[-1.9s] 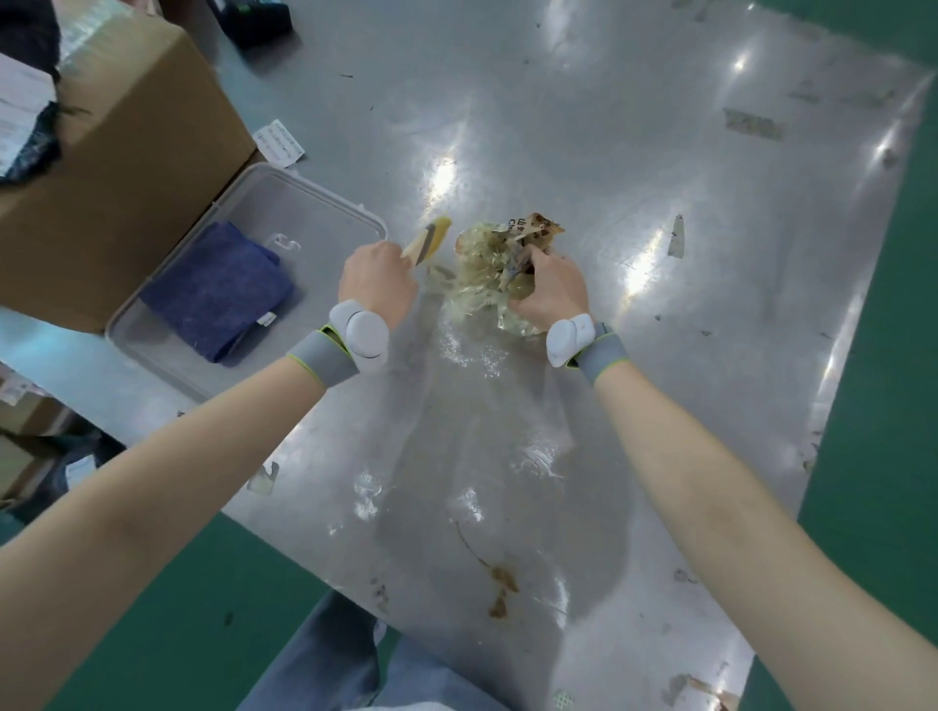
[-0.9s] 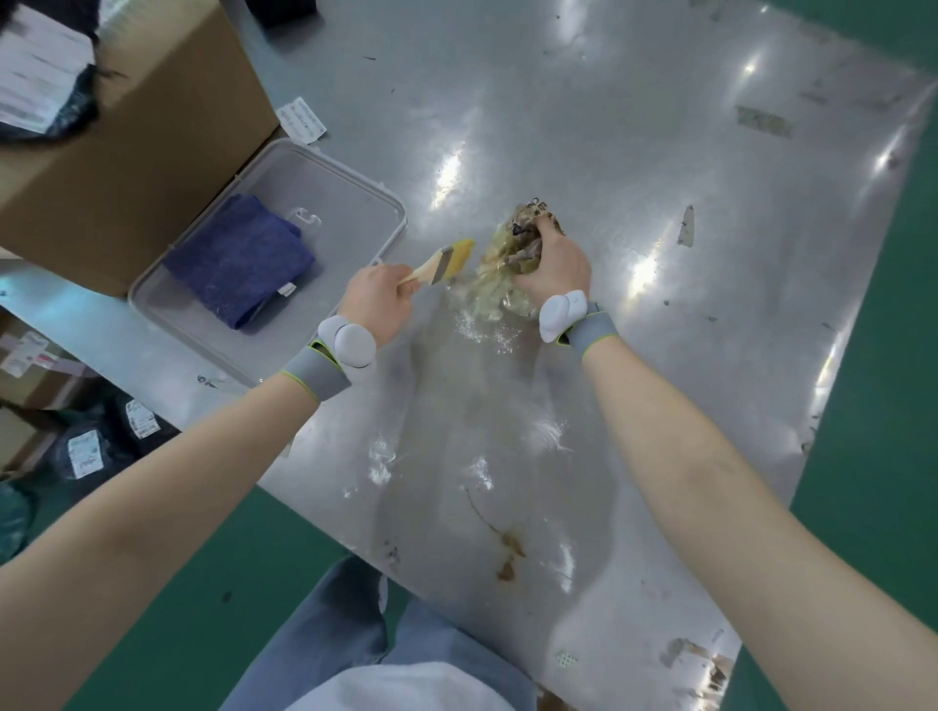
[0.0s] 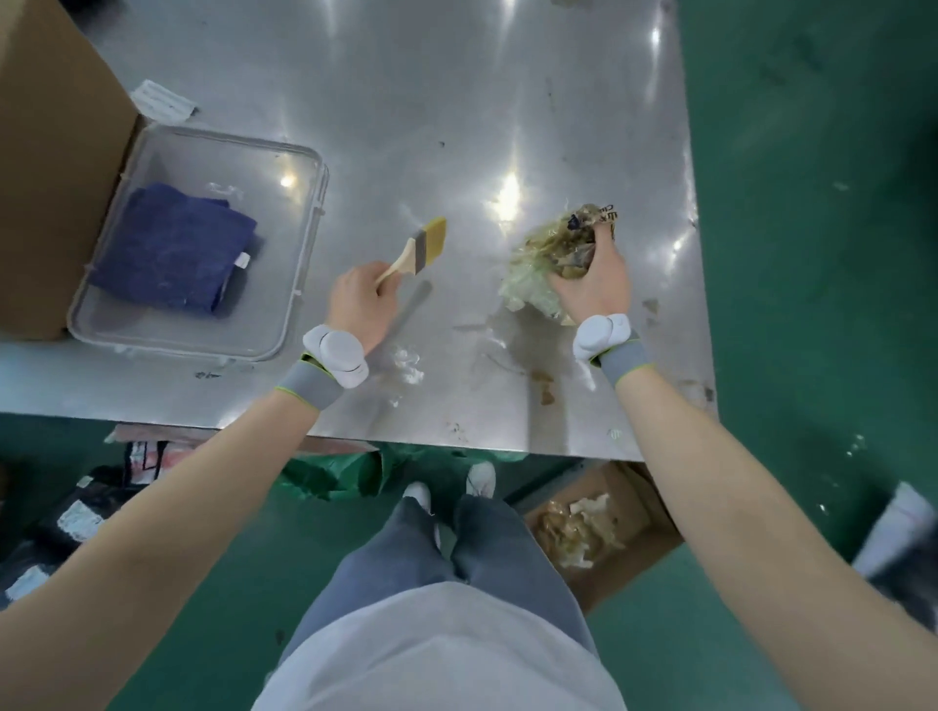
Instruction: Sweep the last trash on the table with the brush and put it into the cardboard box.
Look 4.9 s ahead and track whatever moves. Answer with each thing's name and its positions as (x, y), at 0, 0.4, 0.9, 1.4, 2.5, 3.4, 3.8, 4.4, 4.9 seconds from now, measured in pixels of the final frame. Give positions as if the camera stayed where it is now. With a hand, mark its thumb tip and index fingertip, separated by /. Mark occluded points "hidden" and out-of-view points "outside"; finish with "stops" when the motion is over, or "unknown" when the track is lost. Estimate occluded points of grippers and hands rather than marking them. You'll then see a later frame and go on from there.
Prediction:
wooden brush with yellow bristles: (413, 255) (542, 328) (731, 515) (676, 565) (600, 530) (585, 531) (605, 536) (612, 574) (552, 555)
wad of crumpled tape and scraps: (554, 258) (677, 355) (778, 545) (687, 589) (596, 536) (589, 527) stops
left hand: (394, 278)/(394, 293) (530, 351)/(529, 350) (708, 528)/(687, 517) (663, 573)/(647, 570) (591, 529)/(583, 529) (577, 529)/(568, 528) (593, 535)/(583, 541) (593, 577)/(580, 588) (526, 573)/(514, 581)
right hand: (548, 270)/(583, 237) (685, 382)/(741, 367) (808, 584)/(854, 583) (707, 618)/(744, 617) (610, 565)/(609, 558) (608, 571)/(604, 564) (629, 600)/(627, 593) (673, 633)/(664, 627) (659, 575)/(642, 574)

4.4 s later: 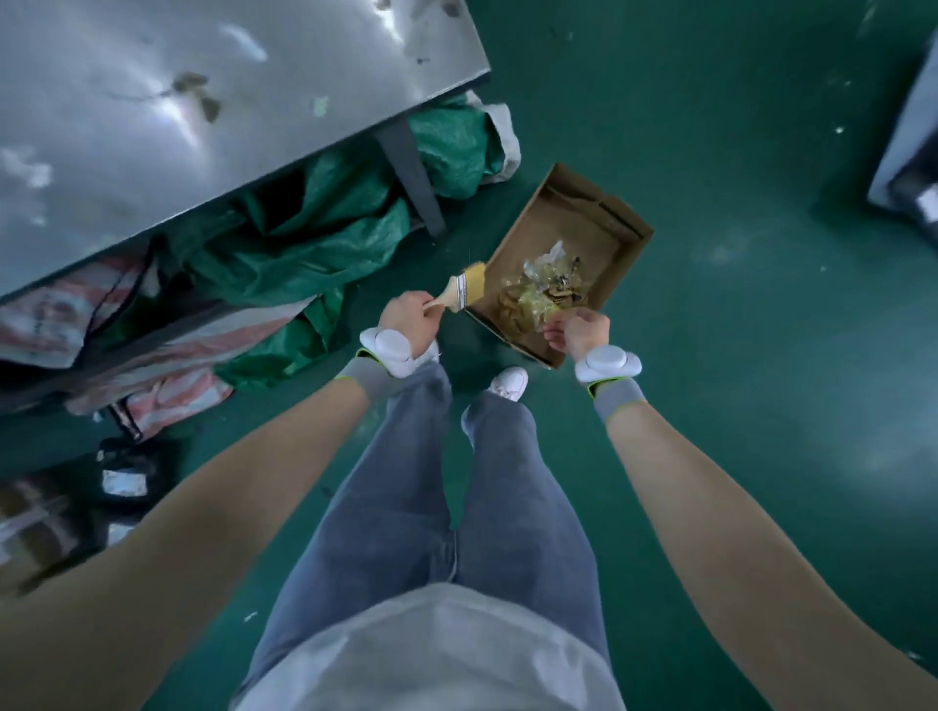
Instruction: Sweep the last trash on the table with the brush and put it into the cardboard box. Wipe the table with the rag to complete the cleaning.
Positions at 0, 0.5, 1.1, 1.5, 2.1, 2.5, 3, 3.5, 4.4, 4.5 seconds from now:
wooden brush with yellow bristles: (456, 293) (280, 285) outside outside outside outside outside outside outside outside
left hand: (431, 307)/(426, 325) (238, 323)/(250, 340) outside outside outside outside outside outside outside outside
right hand: (562, 323)/(548, 322) (439, 255)/(419, 265) (42, 187)/(22, 220) outside outside outside outside outside outside outside

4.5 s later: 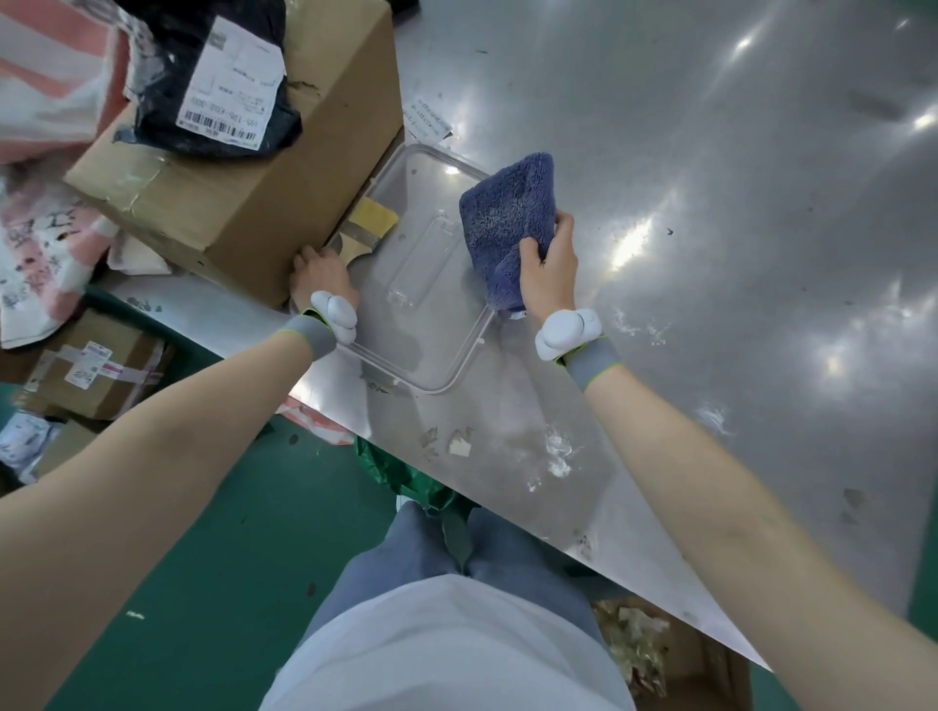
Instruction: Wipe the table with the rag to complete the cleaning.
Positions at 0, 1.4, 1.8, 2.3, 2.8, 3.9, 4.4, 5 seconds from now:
blue rag: (509, 230) (706, 264) (617, 221) (687, 240) (815, 318) (588, 299) (645, 320) (776, 404)
left hand: (332, 283)/(323, 268) (567, 248)/(564, 215) (549, 244)/(543, 206) (603, 264)/(601, 228) (615, 264)/(607, 238) (500, 321)/(511, 287) (528, 334)/(533, 306) (571, 371)/(581, 343)
right hand: (532, 243)/(540, 222) (710, 252)/(725, 233) (603, 210)/(600, 202) (700, 235)/(683, 221) (826, 311)/(809, 306) (572, 292)/(573, 289) (631, 324)/(632, 314) (766, 401)/(768, 399)

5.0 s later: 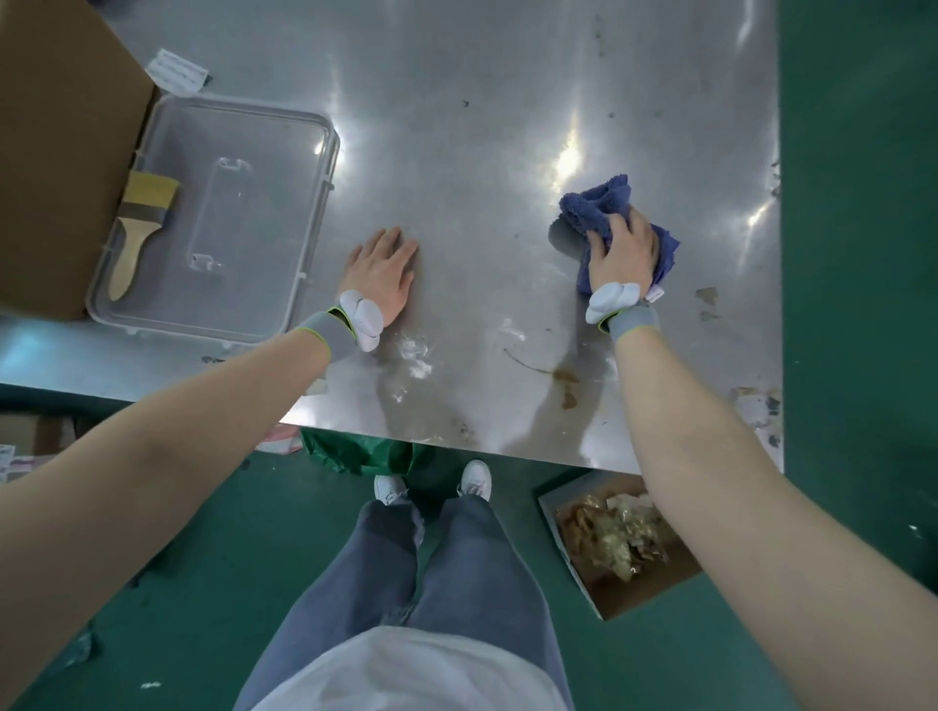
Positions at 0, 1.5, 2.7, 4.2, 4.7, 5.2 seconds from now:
blue rag: (616, 235) (414, 316) (587, 370) (474, 394) (610, 423) (774, 508)
left hand: (404, 272)/(408, 242) (316, 345)/(314, 298) (416, 354)/(427, 322) (335, 415)/(336, 370) (447, 417)/(450, 371) (576, 440)/(584, 398)
right hand: (598, 232)/(605, 233) (416, 325)/(413, 291) (556, 372)/(576, 348) (460, 410)/(471, 393) (604, 431)/(620, 419) (758, 513)/(776, 507)

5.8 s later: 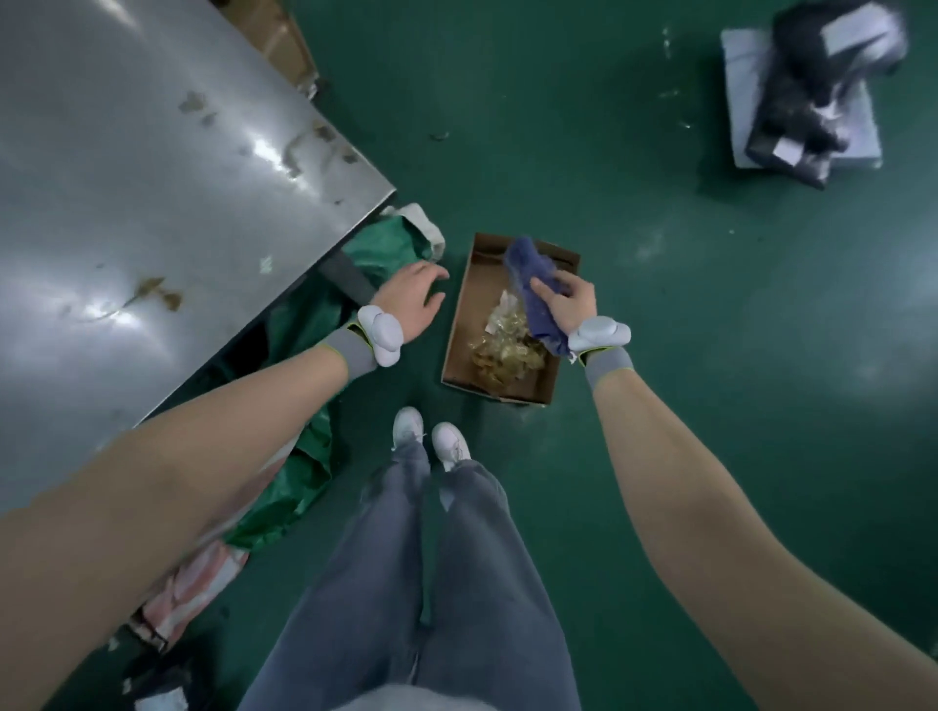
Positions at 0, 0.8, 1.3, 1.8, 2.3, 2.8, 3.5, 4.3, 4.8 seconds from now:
blue rag: (536, 290) (515, 331) (509, 333) (510, 347) (518, 318) (487, 328) (432, 304) outside outside
left hand: (440, 293)/(443, 271) (501, 313)/(493, 310) (491, 324)/(491, 318) (481, 334)/(473, 331) (464, 323)/(470, 323) (472, 291)/(477, 319) (385, 299)/(382, 293) outside outside
right hand: (537, 282)/(542, 280) (543, 329)/(545, 333) (536, 328)/(536, 329) (541, 342)/(539, 345) (541, 326)/(540, 328) (514, 340)/(509, 337) (456, 289)/(450, 300) outside outside

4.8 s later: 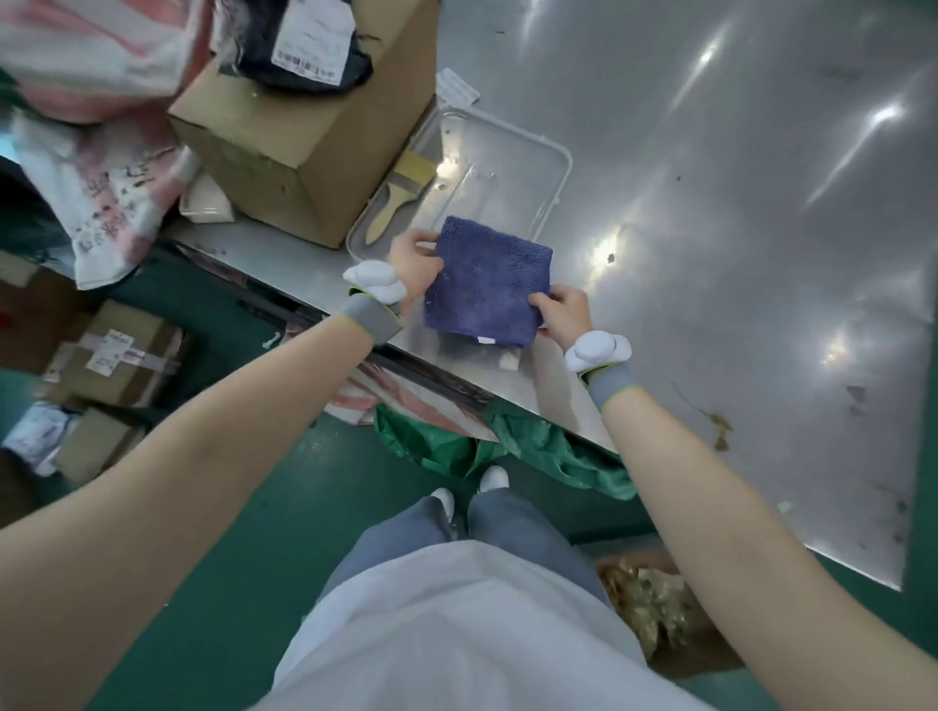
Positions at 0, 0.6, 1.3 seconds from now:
blue rag: (488, 281) (457, 234) (455, 239)
left hand: (430, 264)/(438, 242) (407, 207)/(412, 197) (408, 207)/(416, 209)
right hand: (533, 305)/(534, 307) (493, 261)/(498, 263) (504, 268)/(504, 277)

